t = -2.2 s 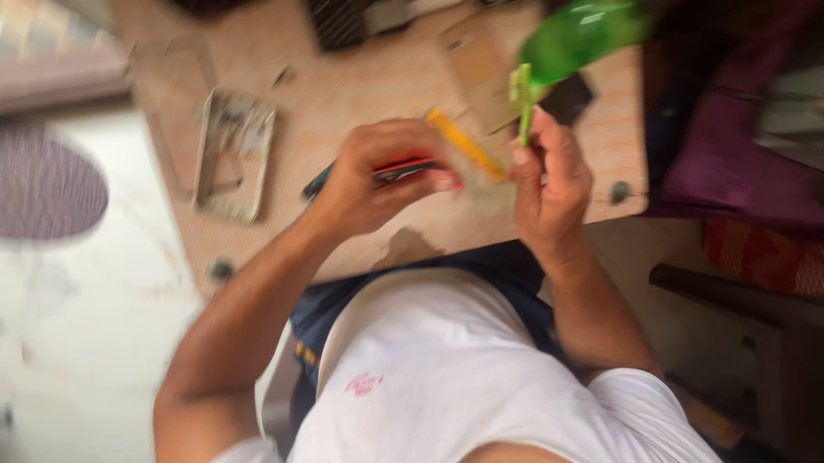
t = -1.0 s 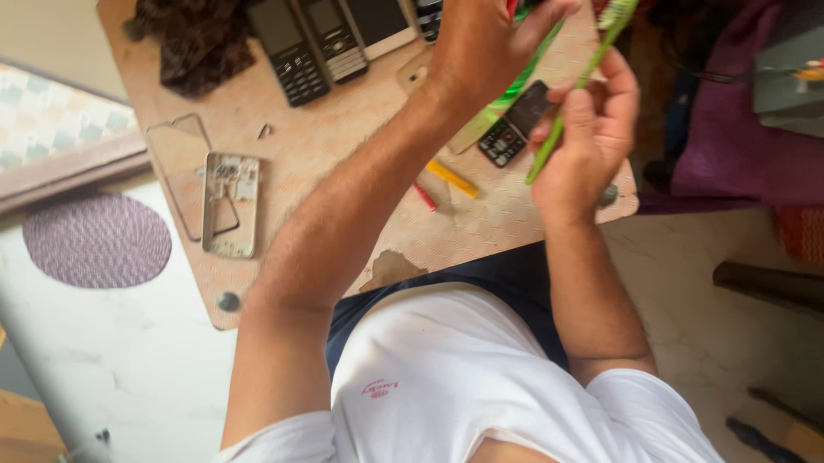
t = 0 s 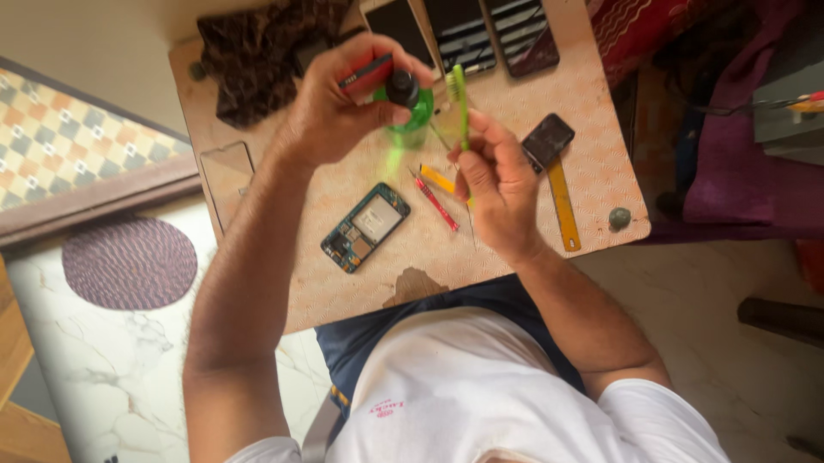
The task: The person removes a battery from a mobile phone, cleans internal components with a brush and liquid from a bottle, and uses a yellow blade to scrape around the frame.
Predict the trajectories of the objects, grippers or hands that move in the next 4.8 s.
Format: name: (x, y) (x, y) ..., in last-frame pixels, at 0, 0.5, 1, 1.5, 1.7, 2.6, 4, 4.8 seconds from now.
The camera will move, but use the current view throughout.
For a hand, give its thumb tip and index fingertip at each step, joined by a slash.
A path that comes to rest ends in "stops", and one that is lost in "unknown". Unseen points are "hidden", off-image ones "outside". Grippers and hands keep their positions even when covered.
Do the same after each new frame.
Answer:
red and black phone battery: (366, 73) (352, 63) (359, 56) (318, 76) (323, 192) (371, 217) (356, 226) (363, 233)
green toothbrush: (463, 126) (443, 126) (433, 126) (442, 131) (417, 193) (393, 235) (604, 75) (387, 217)
green plastic bottle: (404, 108) (407, 119) (407, 119) (407, 119) (407, 119) (407, 119) (535, 93) (536, 84)
left hand: (417, 114)/(414, 70) (381, 85)/(393, 59) (406, 74)/(396, 56) (354, 55)/(362, 53) (368, 171)/(367, 158) (385, 212)/(376, 204) (379, 210)/(382, 205) (382, 217)/(375, 199)
right hand: (463, 153)/(466, 109) (446, 163)/(451, 119) (438, 164)/(439, 117) (442, 164)/(446, 121) (431, 212)/(421, 191) (414, 237)/(389, 231) (540, 81)/(604, 34) (391, 224)/(381, 215)

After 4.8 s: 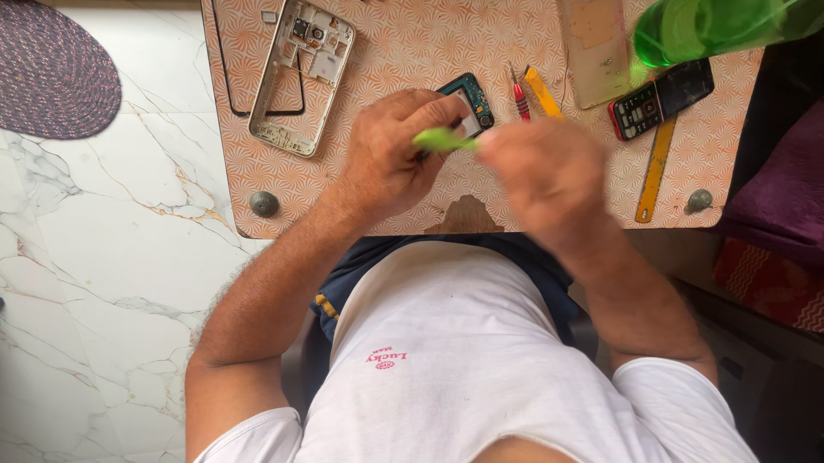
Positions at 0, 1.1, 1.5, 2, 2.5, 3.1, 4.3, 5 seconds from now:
red and black phone battery: (424, 152) (430, 121) (428, 127) (436, 133) stops
green toothbrush: (474, 144) (564, 41) (558, 51) stops
yellow utility knife: (545, 98) (545, 98) (565, 93) (485, 155) (459, 166) stops
left hand: (454, 137)/(462, 110) (461, 106)/(460, 94) (459, 114)/(461, 103) (463, 125)/(458, 99) stops
right hand: (475, 154)/(480, 142) (566, 51)/(577, 40) (552, 114)/(570, 100) (500, 174)/(502, 151) (473, 184)/(473, 159) stops

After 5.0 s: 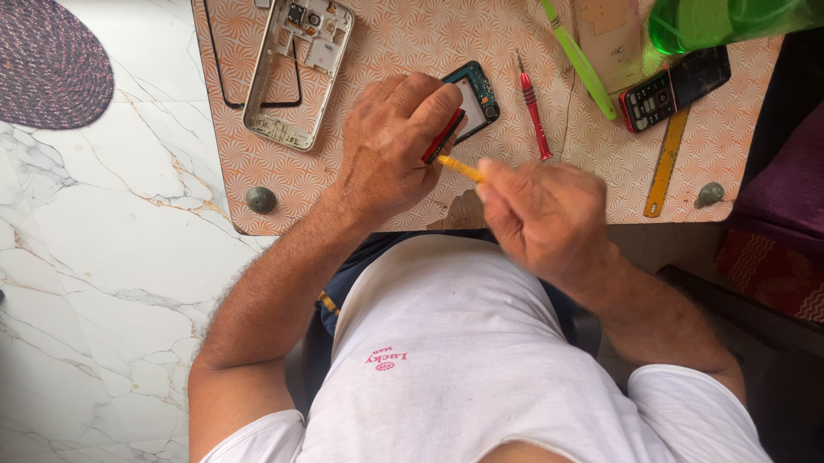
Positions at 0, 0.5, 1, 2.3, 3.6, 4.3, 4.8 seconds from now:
yellow utility knife: (471, 172) (471, 179) (474, 171) (477, 171) (479, 168) (426, 288) (487, 149)
left hand: (463, 123)/(455, 98) (457, 125)/(457, 99) (461, 124)/(455, 101) (461, 127)/(458, 104) (462, 130)/(457, 102) (462, 124)/(455, 100) (451, 133)/(442, 110)
right hand: (482, 190)/(484, 165) (483, 190)/(486, 165) (485, 186)/(489, 163) (485, 182)/(489, 159) (488, 181)/(493, 160) (442, 294)/(433, 270) (503, 165)/(504, 143)

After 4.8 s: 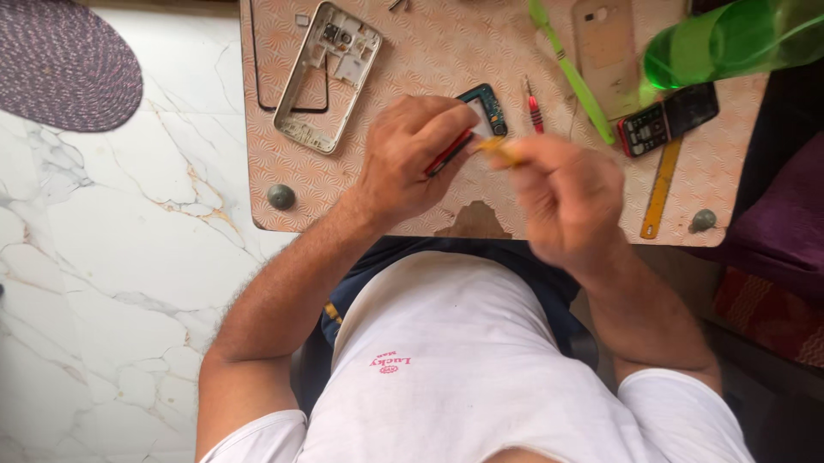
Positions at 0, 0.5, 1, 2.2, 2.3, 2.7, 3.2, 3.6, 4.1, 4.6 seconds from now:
red and black phone battery: (449, 152) (460, 142) (471, 132) (479, 159) stops
yellow utility knife: (505, 152) (544, 165) (526, 177) (520, 170) (520, 172) stops
left hand: (469, 142)/(462, 121) outside (487, 150)/(460, 133) (494, 170)/(474, 155) (495, 169)/(478, 153) (494, 168)/(474, 154) (502, 165)/(475, 153) (504, 166)/(478, 153) (500, 169)/(481, 154) (501, 171)/(484, 156)
right hand: (519, 168)/(520, 149) (548, 171)/(553, 154) (537, 183)/(546, 167) (532, 181)/(539, 161) (531, 182)/(540, 161) (532, 184)/(541, 163) stops

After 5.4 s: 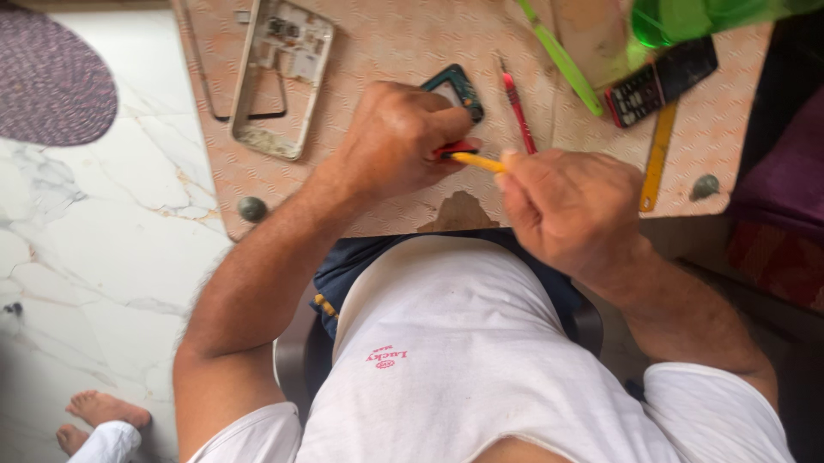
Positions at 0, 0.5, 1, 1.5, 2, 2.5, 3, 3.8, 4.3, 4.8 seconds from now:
red and black phone battery: (456, 149) (450, 142) (454, 136) (460, 136) (459, 134) (459, 135) (459, 134) (459, 132) (452, 133) (450, 127)
yellow utility knife: (489, 165) (502, 165) (492, 172) (496, 169) (498, 166) (496, 167) (498, 164) (498, 164) (503, 167) (519, 170)
left hand: (478, 151)/(448, 143) (484, 148)/(467, 123) (486, 135)/(482, 99) (484, 128)/(482, 97) (480, 125)/(483, 86) (479, 127)/(478, 89) (481, 126)/(478, 89) (481, 129)/(478, 90) (482, 141)/(456, 94) (491, 147)/(442, 90)
right hand: (503, 176)/(511, 159) (513, 175)/(522, 158) (503, 180)/(510, 165) (508, 179)/(516, 163) (510, 175)/(519, 160) (508, 175)/(518, 160) (508, 175)/(517, 160) (507, 175)/(519, 161) (517, 176)/(527, 161) (531, 178)/(543, 163)

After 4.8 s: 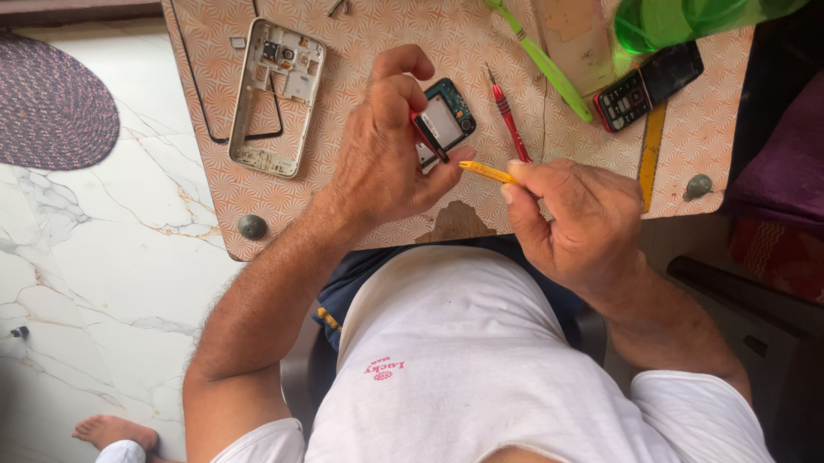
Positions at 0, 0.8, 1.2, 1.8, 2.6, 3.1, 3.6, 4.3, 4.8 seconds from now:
red and black phone battery: (429, 135) (433, 148) (433, 145) (430, 146) (444, 220) (450, 255) (452, 232) (389, 183) (390, 210)
yellow utility knife: (497, 175) (497, 170) (496, 168) (493, 168) (186, 222) (177, 207) outside (485, 202) (587, 238)
roll of tape: hidden hidden hidden (120, 318) (120, 318) (241, 236) outside hidden hidden
left hand: (472, 153)/(418, 100) (468, 137)/(418, 133) (464, 133)/(418, 133) (456, 131)/(411, 135) (442, 244)/(458, 224) (448, 249)/(460, 240) (463, 225)/(438, 217) (431, 167)/(378, 170) (434, 208)/(381, 202)
right hand: (509, 182)/(518, 167) (507, 178)/(516, 165) (506, 175)/(515, 162) (502, 175)/(513, 161) (225, 218)/(218, 202) (187, 167)/(195, 163) outside (500, 210)/(499, 190) (513, 229)/(508, 189)

